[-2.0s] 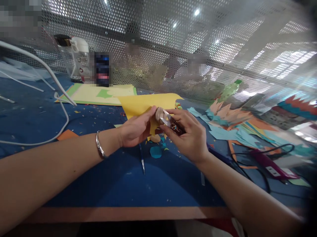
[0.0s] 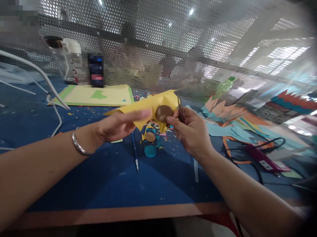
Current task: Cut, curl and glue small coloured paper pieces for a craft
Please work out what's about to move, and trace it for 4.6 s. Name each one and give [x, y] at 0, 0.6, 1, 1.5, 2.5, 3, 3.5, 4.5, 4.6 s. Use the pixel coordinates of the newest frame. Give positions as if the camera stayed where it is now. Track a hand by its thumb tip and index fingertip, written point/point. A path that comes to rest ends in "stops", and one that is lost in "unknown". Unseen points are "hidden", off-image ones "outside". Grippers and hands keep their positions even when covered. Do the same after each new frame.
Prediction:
yellow paper sheet: [148, 107] [138, 73] [138, 98] [133, 101] [126, 103] [110, 103] [123, 106] [125, 112] [125, 111]
brown cardboard disc: [164, 113] [166, 111] [162, 115] [154, 118] [153, 119] [143, 106] [148, 109] [151, 111] [151, 111]
small metal snips: [181, 111] [184, 110] [179, 112] [170, 117] [168, 119] [162, 120] [162, 121] [163, 116] [162, 116]
left hand: [154, 114]/[163, 106] [105, 57]/[152, 79] [152, 140]/[159, 122] [153, 114]/[150, 113] unknown
right hand: [166, 117]/[176, 119] [168, 115]/[178, 117] [165, 117]/[174, 120] [158, 124]/[164, 122] [158, 123]/[161, 116] [160, 117]/[161, 128] [161, 115]/[161, 129] [161, 111]/[163, 125] [161, 111]/[163, 125]

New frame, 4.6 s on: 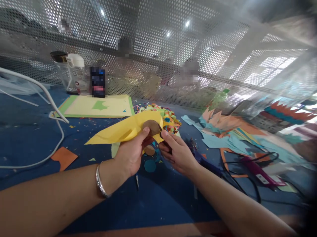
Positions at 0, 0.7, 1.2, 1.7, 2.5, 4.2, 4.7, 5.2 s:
yellow paper sheet: [127, 128] [125, 130] [123, 130] [125, 124] [128, 113] [137, 106] [140, 99] [147, 108]
brown cardboard disc: [152, 128] [151, 128] [152, 128] [152, 128] [153, 130] [152, 131] [152, 131] [154, 135]

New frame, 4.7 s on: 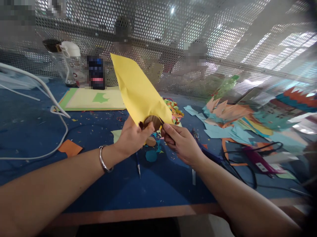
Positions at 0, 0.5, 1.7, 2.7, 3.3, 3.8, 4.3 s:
yellow paper sheet: [139, 91] [147, 100] [172, 98] [167, 106] [158, 115] [158, 111] [162, 121]
brown cardboard disc: [152, 124] [154, 127] [154, 126] [155, 129] [157, 131] [158, 131] [153, 125]
small metal snips: [163, 125] [164, 125] [164, 126] [164, 128] [172, 126] [173, 126] [168, 124]
left hand: [155, 124]/[152, 110] [158, 128]/[157, 126] [158, 125]/[154, 125] [158, 128]/[157, 126] [163, 128]/[159, 129] [164, 130]/[160, 127] [161, 125]/[155, 123]
right hand: [163, 123]/[164, 136] [163, 125]/[166, 136] [163, 126]/[167, 139] [165, 128]/[169, 140] [163, 130]/[166, 134] [163, 130]/[167, 134] [166, 126]/[165, 135]

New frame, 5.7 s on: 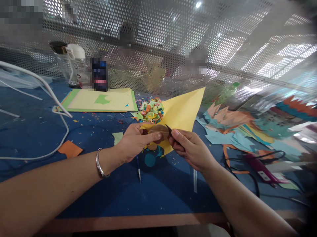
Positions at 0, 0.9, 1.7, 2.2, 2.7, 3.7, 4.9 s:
yellow paper sheet: [178, 115] [181, 121] [180, 123] [175, 126] [172, 127] [170, 129] [165, 118]
left hand: [166, 135]/[165, 129] [166, 136]/[162, 133] [166, 135]/[157, 136] [165, 135]/[161, 134] [166, 136]/[159, 137] [168, 136]/[165, 136] [165, 139]/[161, 139]

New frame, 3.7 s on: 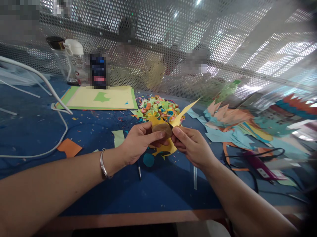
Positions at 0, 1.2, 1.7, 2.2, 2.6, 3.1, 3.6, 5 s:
yellow paper sheet: [171, 126] [166, 116] [167, 119] stops
brown cardboard disc: [161, 131] [160, 132] [160, 135] [161, 135] [161, 134] [161, 136] [159, 137] [154, 136]
small metal snips: [172, 128] [171, 129] [171, 133] [171, 132] [171, 132] [171, 133] [170, 133] [167, 134]
left hand: [169, 133]/[165, 134] [165, 136]/[161, 136] [163, 140]/[155, 142] unknown
right hand: [173, 128]/[175, 143] [172, 130]/[177, 145] [171, 133]/[178, 147] [172, 133]/[178, 147] [171, 133]/[178, 147] [171, 134]/[179, 148] [170, 135]/[179, 149] [166, 136]/[178, 148]

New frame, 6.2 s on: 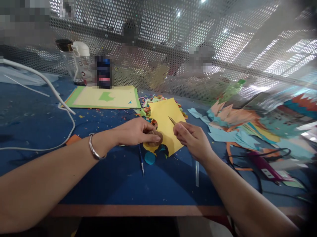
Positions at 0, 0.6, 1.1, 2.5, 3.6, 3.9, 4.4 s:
yellow paper sheet: [166, 120] [166, 123] [170, 94] [130, 105] stops
brown cardboard disc: [154, 138] [149, 148] [149, 148] [149, 148] [149, 148] hidden hidden
small metal snips: [173, 122] [172, 123] [177, 121] [169, 139] [165, 136] hidden hidden
yellow paper circle: hidden [153, 155] [153, 155] [153, 150] [155, 138] [160, 136] [165, 134]
left hand: [163, 141]/[154, 142] [155, 120]/[149, 113] [155, 98]/[153, 95] [151, 151]/[156, 147] [154, 130]/[154, 124] [160, 134]/[159, 125] [169, 142]/[164, 127]
right hand: [175, 124]/[176, 137] [171, 126]/[176, 136] [175, 124]/[179, 134] [165, 142]/[170, 142] [165, 141]/[166, 134] [167, 140]/[163, 140] [168, 137]/[168, 140]

